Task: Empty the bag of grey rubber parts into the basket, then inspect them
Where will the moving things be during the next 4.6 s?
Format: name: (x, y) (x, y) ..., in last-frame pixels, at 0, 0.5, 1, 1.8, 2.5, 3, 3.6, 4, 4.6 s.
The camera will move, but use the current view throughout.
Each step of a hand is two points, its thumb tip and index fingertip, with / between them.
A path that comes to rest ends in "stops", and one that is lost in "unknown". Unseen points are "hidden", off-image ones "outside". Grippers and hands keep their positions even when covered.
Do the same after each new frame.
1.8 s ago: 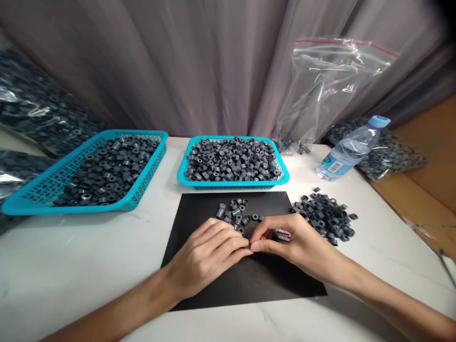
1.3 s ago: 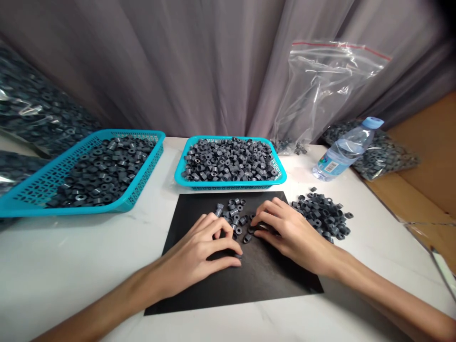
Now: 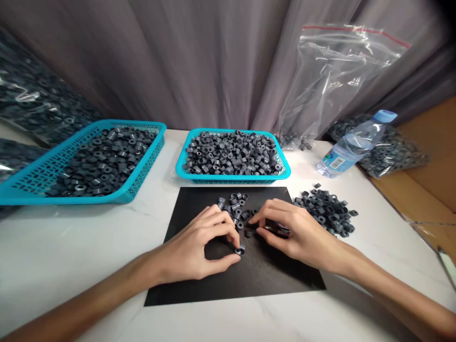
pink-handled thread snips: (279, 230) hidden hidden (267, 230) (276, 234) (275, 233) (277, 234) (276, 233) (286, 229)
grey rubber part with burr: hidden hidden (247, 214) (238, 231) (237, 230) (241, 227) (240, 226) (241, 228) (240, 223)
left hand: (235, 253)/(237, 250) (227, 254)/(234, 253) (233, 239)/(230, 231) (235, 236)/(238, 227) (235, 221)/(238, 239) (240, 231)/(243, 243) (238, 226)/(242, 246) (240, 227)/(245, 246) (239, 223)/(252, 231)
right hand: (260, 228)/(251, 228) (240, 218)/(238, 217) (256, 217)/(253, 217) (244, 240)/(246, 235) (242, 239)/(233, 223) (246, 236)/(239, 222) (251, 233)/(245, 226) (249, 232)/(246, 233) (280, 234)/(281, 230)

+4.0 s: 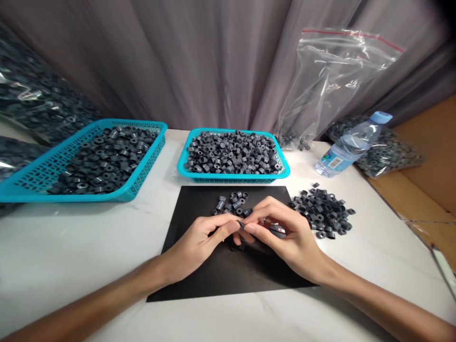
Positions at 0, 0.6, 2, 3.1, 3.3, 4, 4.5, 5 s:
pink-handled thread snips: (276, 229) (286, 226) (270, 223) (278, 219) (267, 222) (256, 223) stops
left hand: (241, 223)/(246, 242) (240, 220)/(253, 228) (240, 219)/(246, 226) (246, 229)/(246, 222) (243, 224)/(247, 219) stops
right hand: (250, 228)/(247, 229) (280, 232)/(281, 227) (259, 225)/(252, 212) (275, 222)/(261, 220) (266, 229)/(255, 218) (263, 232)/(249, 216) stops

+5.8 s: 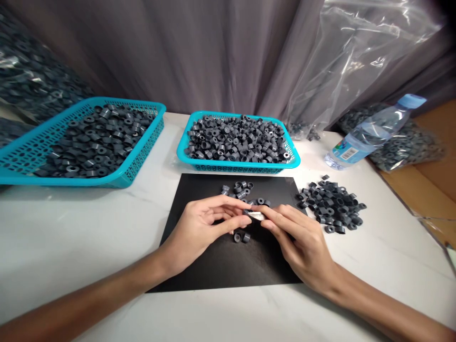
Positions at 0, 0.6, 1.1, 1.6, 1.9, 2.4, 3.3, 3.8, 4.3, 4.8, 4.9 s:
pink-handled thread snips: (258, 216) (262, 213) (278, 203) (280, 224) (279, 226) (279, 221) (353, 187) (338, 197) (301, 195) (281, 219) (282, 217)
grey rubber part with burr: (247, 213) (248, 213) (247, 212) (251, 222) (249, 223) (254, 221) hidden hidden hidden hidden hidden
left hand: (251, 221)/(253, 210) (250, 221)/(251, 209) (249, 218)/(251, 208) (251, 227)/(255, 221) (251, 229)/(254, 226) (250, 227)/(259, 216) (190, 162)/(199, 172) (228, 195)/(232, 192) (231, 207)/(242, 198) (241, 231)/(250, 226) (241, 230)/(249, 227)
right hand: (266, 226)/(254, 209) (269, 222)/(255, 207) (276, 210)/(264, 195) (261, 228)/(256, 220) (261, 230)/(257, 227) (258, 234)/(264, 222) (345, 195)/(353, 199) (330, 201)/(337, 207) (283, 201)/(282, 207) (258, 219)/(259, 229) (259, 217)/(260, 228)

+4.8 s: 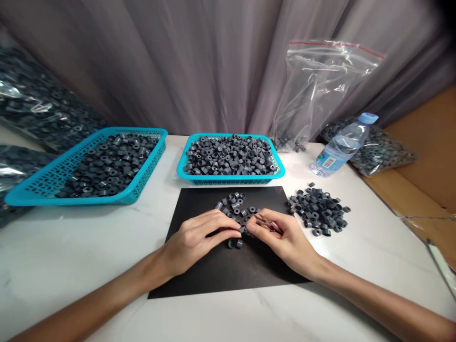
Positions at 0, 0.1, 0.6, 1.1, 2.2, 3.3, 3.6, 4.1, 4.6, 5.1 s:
pink-handled thread snips: (269, 224) (270, 223) (273, 218) (278, 201) (264, 197) hidden hidden hidden hidden hidden
grey rubber ring: (250, 229) (251, 228) (259, 231) (260, 226) (260, 226) (260, 226) (260, 226) (260, 226) (260, 226) hidden
grey rubber ring: hidden hidden (237, 225) (224, 226) (221, 242) stops
grey rubber bushing: hidden hidden hidden hidden hidden (226, 206) (227, 207) (218, 199) (220, 201) (222, 208)
left hand: (234, 237)/(241, 231) (235, 237)/(240, 232) (236, 233)/(243, 222) (224, 228)/(224, 224) (220, 203)/(217, 206) (224, 213)/(224, 199) (224, 213)/(222, 202) (217, 198)/(221, 195) (218, 199)/(225, 196) (222, 207)/(231, 202)
right hand: (248, 225)/(251, 235) (249, 224)/(252, 234) (260, 227)/(274, 230) (265, 208)/(277, 214) (266, 204)/(264, 191) (235, 217)/(227, 205) (230, 211)/(227, 205) (255, 201)/(253, 200) (252, 201)/(248, 201) (230, 213)/(227, 206)

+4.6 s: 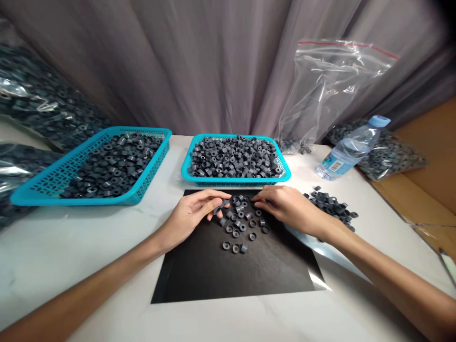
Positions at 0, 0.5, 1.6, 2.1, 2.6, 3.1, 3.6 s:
grey rubber bushing: hidden hidden hidden (228, 218) (232, 212) (225, 208) (226, 205)
left hand: (223, 202)/(230, 199) (228, 210)/(236, 205) (227, 211)/(225, 199) (229, 216)/(226, 203) (226, 210)/(229, 209) (225, 207)/(233, 202) (225, 205)/(232, 199)
right hand: (257, 204)/(253, 204) (236, 217)/(233, 210) (255, 200)/(254, 201) (232, 226)/(225, 217) (241, 215)/(238, 217) (247, 210)/(243, 206) (241, 218)/(230, 210)

